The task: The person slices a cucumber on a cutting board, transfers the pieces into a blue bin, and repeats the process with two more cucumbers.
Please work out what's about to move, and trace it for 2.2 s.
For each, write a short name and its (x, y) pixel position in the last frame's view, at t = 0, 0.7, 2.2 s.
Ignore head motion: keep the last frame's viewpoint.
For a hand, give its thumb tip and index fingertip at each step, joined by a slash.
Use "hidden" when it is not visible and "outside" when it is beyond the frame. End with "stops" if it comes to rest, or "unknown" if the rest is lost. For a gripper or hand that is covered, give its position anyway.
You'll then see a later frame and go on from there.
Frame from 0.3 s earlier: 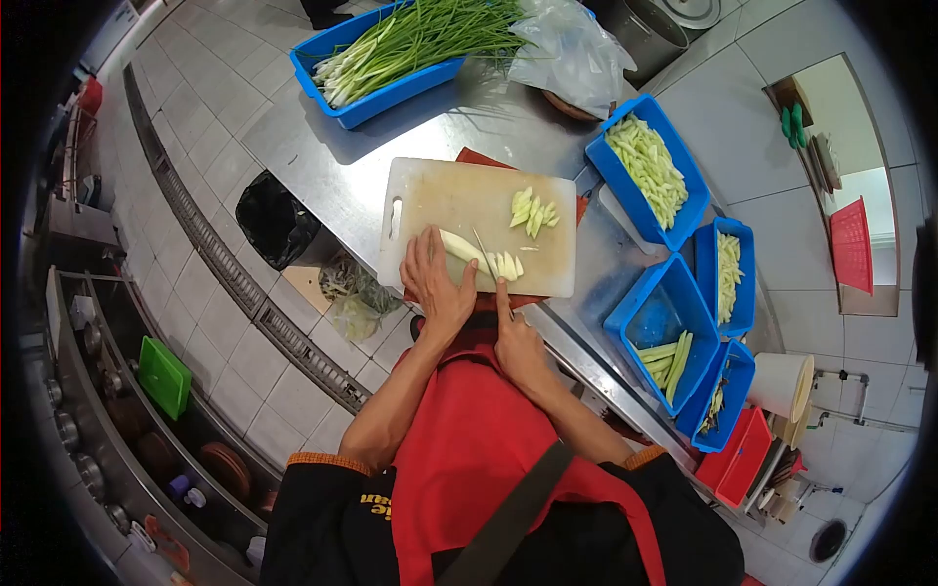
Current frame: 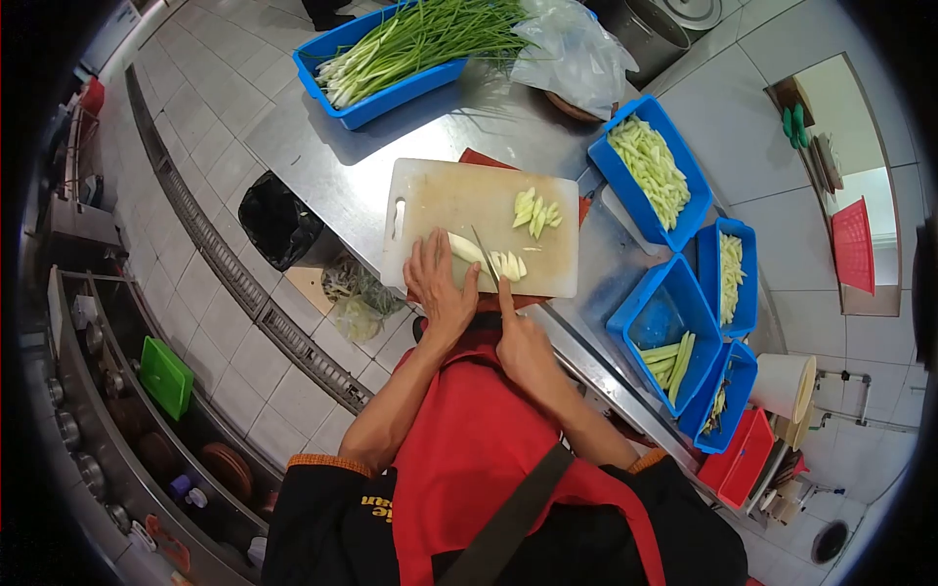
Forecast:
left hand: (476, 265)/(441, 231) (469, 265)/(458, 239) (464, 262)/(461, 251)

